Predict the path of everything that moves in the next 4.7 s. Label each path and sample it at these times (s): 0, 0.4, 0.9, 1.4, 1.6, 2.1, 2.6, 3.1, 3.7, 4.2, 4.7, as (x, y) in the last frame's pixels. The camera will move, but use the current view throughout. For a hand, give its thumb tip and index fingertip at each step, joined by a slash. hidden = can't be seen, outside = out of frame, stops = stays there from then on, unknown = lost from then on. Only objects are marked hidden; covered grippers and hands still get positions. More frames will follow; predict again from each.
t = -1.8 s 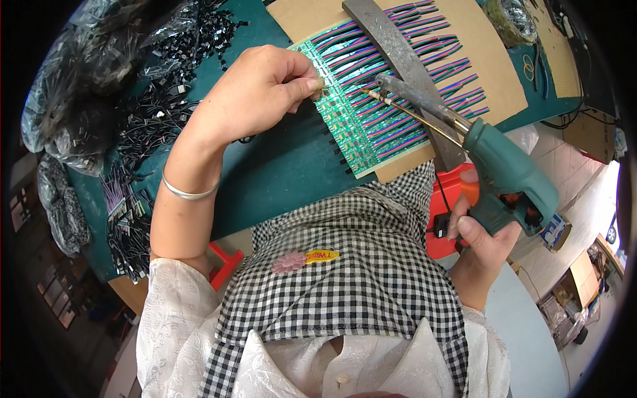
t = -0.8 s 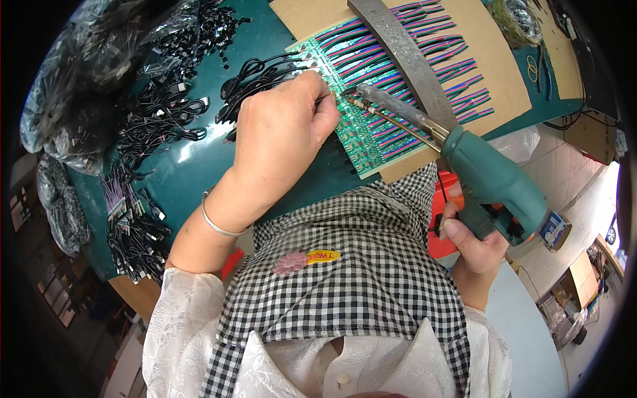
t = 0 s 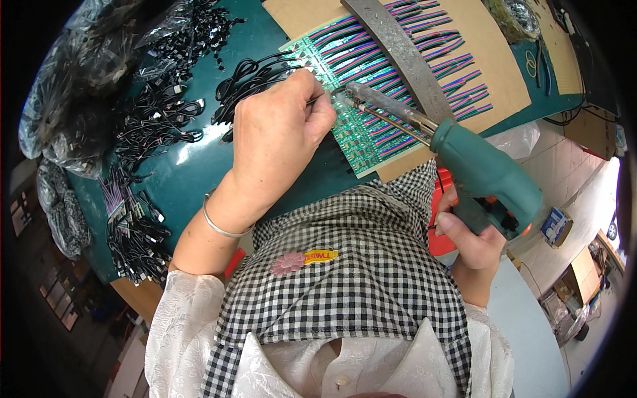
green soldering gun: (466, 157) (492, 153) (482, 155) (471, 155) (490, 150) (583, 158) (588, 119) (575, 147) (530, 133) (459, 102) (467, 109)
black coiled USB cable: (228, 134) (228, 134) (226, 135) (223, 138) (222, 138) (302, 106) (243, 141) stops
black coiled USB cable: hidden hidden hidden hidden hidden hidden hidden (168, 116) (239, 149) (338, 185) (333, 186)
left hand: (324, 98)/(313, 101) (324, 99)/(314, 100) (323, 94)/(315, 96) (320, 96)/(313, 96) (320, 95)/(313, 94) (320, 103)/(315, 102) (283, 120)/(281, 108) (172, 123)/(174, 110) (285, 130)/(280, 125) (374, 186)/(374, 183) (366, 187)/(367, 182)
right hand: (441, 223)/(456, 184) (457, 216)/(481, 161) (452, 221)/(476, 166) (445, 218)/(465, 172) (459, 215)/(480, 156) (541, 205)/(546, 147) (552, 135)/(558, 112) (527, 179)/(546, 143) (467, 191)/(498, 135) (402, 182)/(429, 123) (395, 181)/(422, 136)

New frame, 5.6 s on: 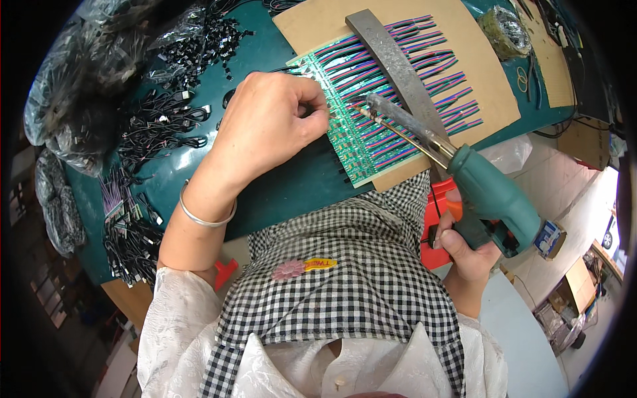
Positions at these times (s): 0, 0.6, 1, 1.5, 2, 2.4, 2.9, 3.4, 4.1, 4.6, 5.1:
green soldering gun: (480, 184) (459, 178) (481, 175) (477, 179) (469, 183) (465, 184) (468, 182) (486, 179) (507, 172) (500, 171) (485, 196)
black coiled USB cable: (305, 109) (306, 108) (308, 108) (305, 113) (305, 121) (307, 121) (304, 119) (306, 121) (254, 154) (254, 154) hidden
black coiled USB cable: hidden hidden hidden hidden hidden hidden hidden hidden (172, 106) (160, 116) (302, 127)
left hand: (319, 110)/(314, 105) (317, 112)/(312, 107) (317, 112)/(310, 106) (317, 117)/(311, 112) (325, 120)/(315, 122) (324, 119)/(316, 118) (321, 119)/(315, 118) (321, 117)/(313, 117) (166, 112)/(170, 100) (191, 95)/(190, 87) (321, 126)/(319, 122)
right hand: (439, 241)/(459, 192) (430, 232)/(446, 195) (444, 231)/(464, 185) (445, 235)/(467, 189) (441, 237)/(461, 192) (436, 237)/(454, 197) (441, 236)/(458, 194) (452, 233)/(469, 181) (467, 223)/(483, 174) (464, 225)/(481, 176) (451, 249)/(470, 201)

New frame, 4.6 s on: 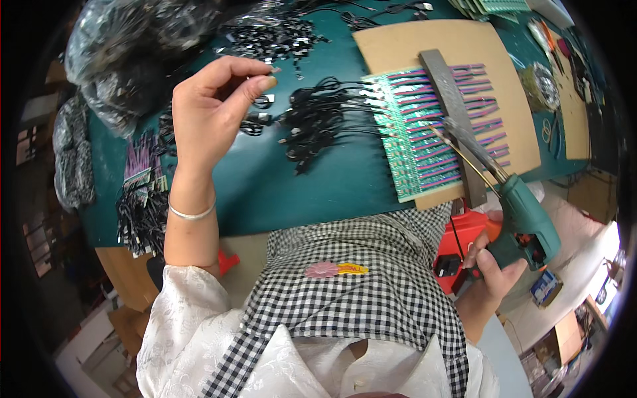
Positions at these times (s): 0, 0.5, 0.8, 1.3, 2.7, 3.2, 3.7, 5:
green soldering gun: (520, 207) (504, 228) (499, 223) (492, 217) (504, 211) (509, 213) (513, 212) (477, 173)
black coiled USB cable: (229, 92) (362, 138) (367, 139) (371, 134) (370, 131) (363, 136) (369, 152) (376, 167)
left hand: (266, 81)/(267, 73) (379, 141)/(378, 137) (380, 138)/(377, 135) (380, 137)/(377, 135) (383, 136)/(377, 129) (382, 141)/(377, 137) (392, 158)/(386, 155) (408, 171)/(404, 167)
right hand: (485, 250)/(502, 210) (470, 270)/(490, 231) (467, 265)/(485, 229) (459, 261)/(483, 224) (472, 260)/(491, 218) (474, 262)/(498, 218) (471, 257)/(493, 214) (432, 230)/(453, 179)

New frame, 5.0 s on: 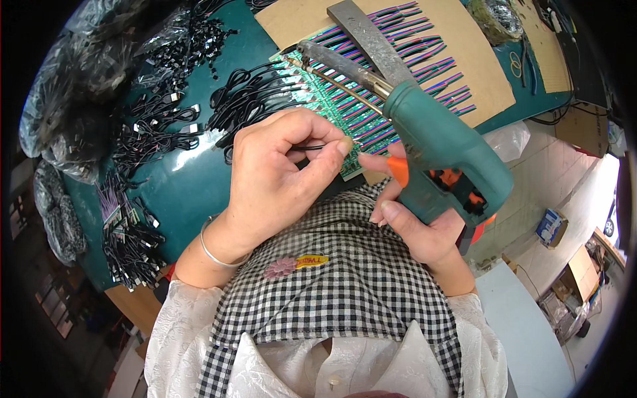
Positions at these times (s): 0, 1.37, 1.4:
green soldering gun: (428, 127) (479, 171) (479, 172)
black coiled USB cable: (304, 150) (296, 112) (297, 113)
left hand: (342, 145)/(337, 142) (309, 112)/(306, 112) (309, 113)/(307, 112)
right hand: (386, 205)/(399, 141) (440, 231)/(456, 183) (443, 230)/(459, 182)

